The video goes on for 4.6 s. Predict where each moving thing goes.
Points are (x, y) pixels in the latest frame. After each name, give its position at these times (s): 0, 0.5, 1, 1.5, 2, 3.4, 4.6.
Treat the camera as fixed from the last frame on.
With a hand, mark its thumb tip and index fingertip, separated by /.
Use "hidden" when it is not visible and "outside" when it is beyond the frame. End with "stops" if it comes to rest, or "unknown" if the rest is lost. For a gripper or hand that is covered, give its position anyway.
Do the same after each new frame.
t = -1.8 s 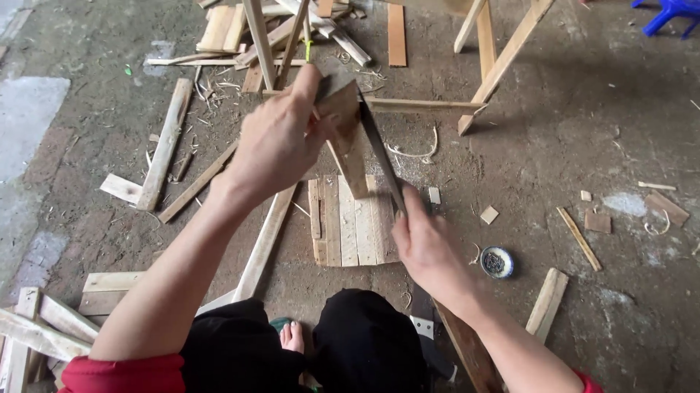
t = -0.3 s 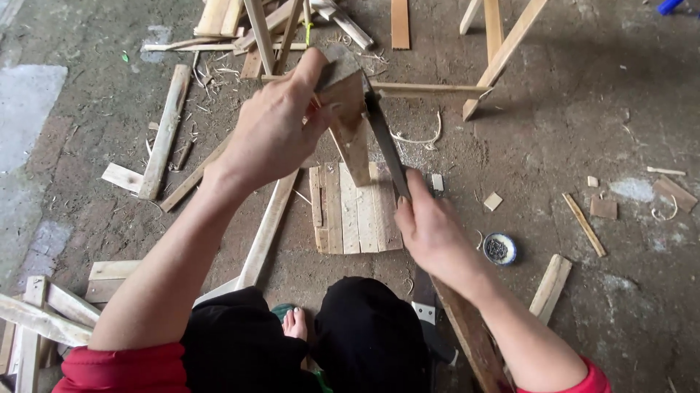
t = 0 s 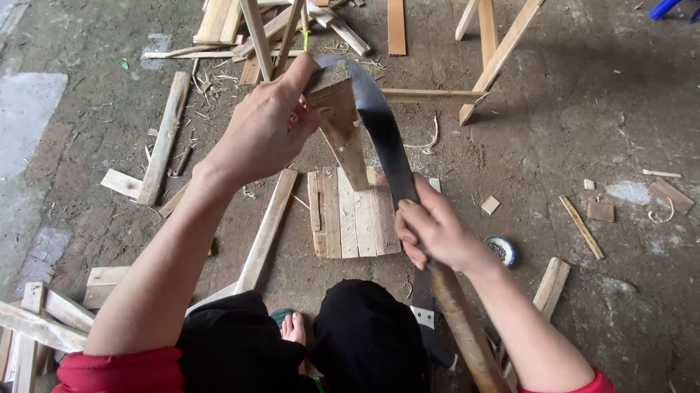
light wooden plank: (342, 131) (344, 133) (341, 130) (340, 130) (338, 129) (335, 129) (325, 129)
hooked machete with wooden handle: (413, 218) (403, 217) (402, 214) (397, 215) (399, 215) (397, 228) (372, 202)
left hand: (318, 110)/(315, 85) (321, 101)/(314, 91) (314, 103)/(310, 75) (311, 97)/(305, 80) (315, 97)/(302, 72) (305, 97)/(294, 74) (295, 99)/(274, 82)
right hand: (400, 207)/(378, 175) (396, 217)/(390, 197) (395, 227)/(395, 188) (389, 220)/(393, 198) (390, 219)/(392, 196) (391, 230)/(388, 221) (364, 207)/(365, 194)

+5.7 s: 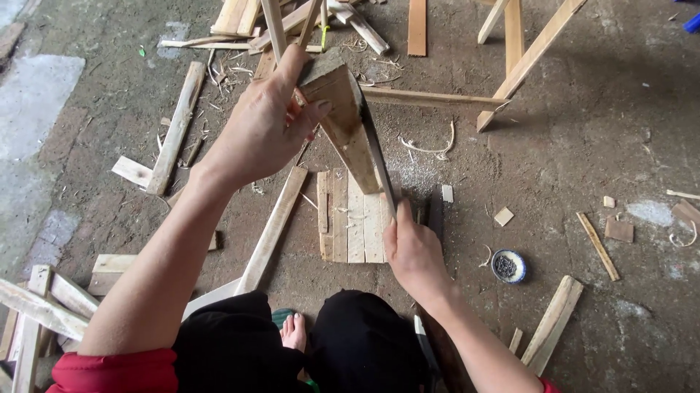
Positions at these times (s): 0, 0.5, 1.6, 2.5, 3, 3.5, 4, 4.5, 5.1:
hooked machete with wooden handle: (397, 224) (399, 227) (404, 222) (419, 225) (406, 219) (404, 222) (401, 231) (409, 233) (407, 224)
left hand: (320, 103)/(311, 73) (318, 107)/(311, 83) (321, 105)/(311, 87) (309, 113)/(302, 93) (306, 113)/(298, 87) (314, 113)/(299, 93) (319, 115)/(304, 94) (330, 114)/(320, 87) (328, 100)/(324, 80)
right hand: (390, 222)/(387, 190) (388, 231)/(391, 227) (393, 224)/(393, 219) (405, 226)/(398, 196) (392, 218)/(392, 206) (399, 223)/(399, 214) (392, 233)/(393, 218) (399, 235)/(400, 231) (401, 223)/(398, 200)

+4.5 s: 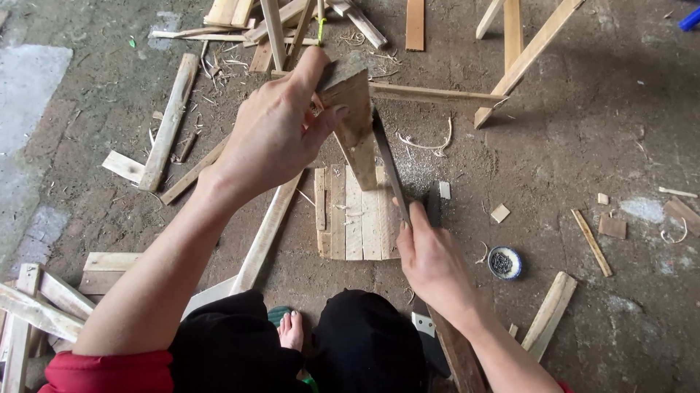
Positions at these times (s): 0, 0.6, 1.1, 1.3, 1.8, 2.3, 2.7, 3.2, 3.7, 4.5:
hooked machete with wooden handle: (410, 229) (408, 219) (406, 222) (426, 218) (409, 227) (399, 220) (407, 205) (426, 206) (424, 211) (399, 224)
left hand: (332, 106)/(322, 79) (330, 92)/(327, 71) (335, 93)/(327, 71) (333, 99)/(326, 70) (331, 90)/(323, 65) (326, 91)/(323, 70) (322, 92)/(322, 56) (322, 87)/(316, 61) (326, 96)/(314, 62) (317, 92)/(306, 63)
right hand: (399, 231)/(400, 227) (402, 219)/(399, 195) (398, 221)/(397, 222) (415, 215)/(407, 191) (398, 211)/(379, 202) (393, 219)/(399, 198) (396, 203)/(386, 181) (413, 196)/(402, 178) (412, 205)/(401, 187) (395, 224)/(389, 215)

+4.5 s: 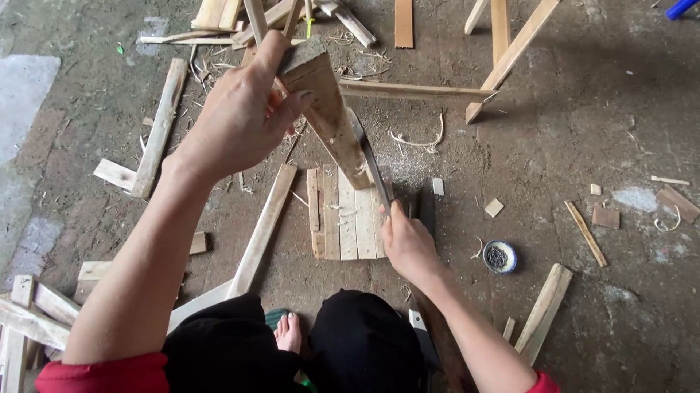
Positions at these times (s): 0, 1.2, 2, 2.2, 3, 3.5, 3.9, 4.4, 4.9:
light wooden plank: (331, 122) (331, 127) (321, 134) (316, 128) (350, 235) (420, 122) (369, 105) (316, 112) (328, 120)
hooked machete with wooden handle: (392, 221) (390, 218) (404, 209) (421, 214) (439, 217) (504, 130) (418, 138) (485, 176) (395, 215)
left hand: (301, 92)/(288, 63) (305, 99)/(295, 63) (288, 111)/(280, 83) (276, 110)/(277, 71) (309, 293)/(331, 283) (256, 230)/(287, 210) (354, 148)/(359, 82) (326, 143)/(332, 132) (292, 74)/(299, 52)
right hand: (387, 221)/(381, 212) (383, 217)/(383, 213) (393, 202)/(379, 189) (411, 210)/(396, 195) (437, 165)/(402, 175) (504, 72)/(507, 76) (362, 124)/(376, 149) (449, 164)/(427, 148) (386, 214)/(383, 183)

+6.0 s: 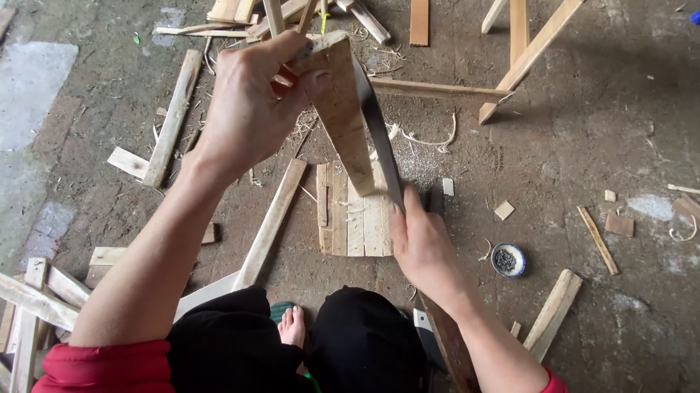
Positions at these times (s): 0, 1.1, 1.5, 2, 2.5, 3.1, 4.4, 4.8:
light wooden plank: (343, 118) (305, 152) (300, 155) (301, 158) (301, 159) (316, 166) (310, 150) (341, 122)
hooked machete with wooden handle: (401, 213) (397, 230) (404, 233) (397, 227) (417, 220) (390, 243) (398, 239) (406, 220)
left hand: (316, 69)/(311, 68) (242, 154)/(243, 133) (233, 155)/(228, 135) (228, 159)/(224, 137) (226, 159)/(223, 136) (255, 174)/(262, 151) (277, 164)/(246, 103) (336, 68)/(307, 38)
right hand: (390, 210)/(389, 201) (392, 233)/(393, 216) (400, 237)/(397, 222) (388, 222)/(382, 220) (409, 211)/(396, 214) (386, 246)/(385, 233) (395, 239)/(392, 234) (400, 220)/(404, 187)

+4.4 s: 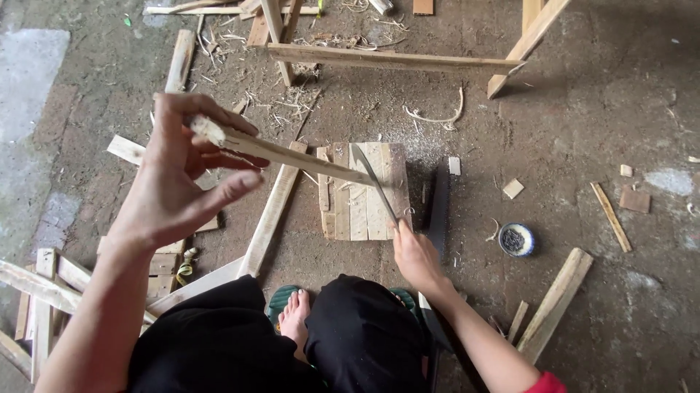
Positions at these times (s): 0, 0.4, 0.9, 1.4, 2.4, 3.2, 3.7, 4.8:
light wooden plank: (290, 158) (322, 127) (330, 103) (324, 108) (318, 106) (315, 110) (289, 129) (281, 108)
hooked machete with wooden handle: (399, 231) (405, 215) (392, 209) (399, 197) (387, 193) (382, 212) (378, 196) (358, 199)
left hand: (254, 177)/(215, 113) (312, 66)/(272, 37) (315, 6)/outside (298, 15)/outside (300, 19)/outside (282, 35)/(249, 19) (221, 81)/(195, 59) (225, 21)/(193, 50)
right hand: (396, 231)/(394, 227) (399, 215)/(402, 180) (388, 207)/(394, 175) (394, 192)/(402, 151) (381, 191)/(388, 152) (375, 210)/(381, 172) (375, 213)/(378, 178) (357, 207)/(354, 177)

